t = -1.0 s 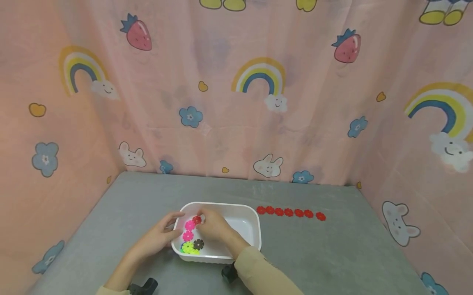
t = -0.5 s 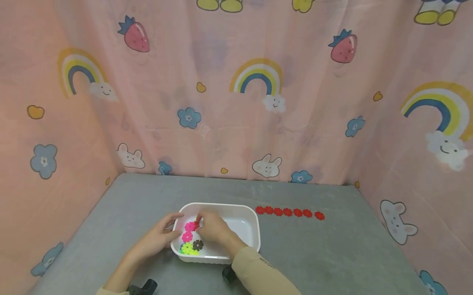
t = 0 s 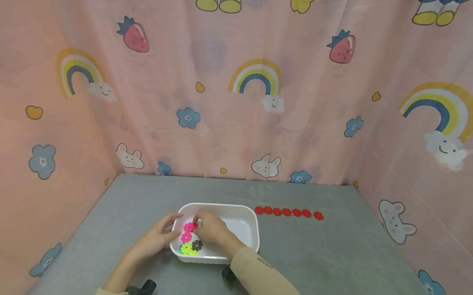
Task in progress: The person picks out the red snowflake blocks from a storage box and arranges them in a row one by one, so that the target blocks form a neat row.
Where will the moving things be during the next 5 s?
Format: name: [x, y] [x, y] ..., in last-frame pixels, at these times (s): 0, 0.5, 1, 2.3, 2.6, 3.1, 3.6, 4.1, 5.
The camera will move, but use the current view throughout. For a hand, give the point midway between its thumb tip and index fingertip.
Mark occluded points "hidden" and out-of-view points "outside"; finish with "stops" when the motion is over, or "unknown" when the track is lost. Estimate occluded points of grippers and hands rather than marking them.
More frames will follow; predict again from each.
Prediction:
red snowflake block: [195, 225] [197, 229] [199, 230] [239, 227] [258, 226] [295, 222] [318, 213] [327, 213] [327, 215]
right hand: [202, 228] [205, 230] [210, 228] [248, 225] [266, 224] [302, 220] [324, 210] [334, 210] [333, 210]

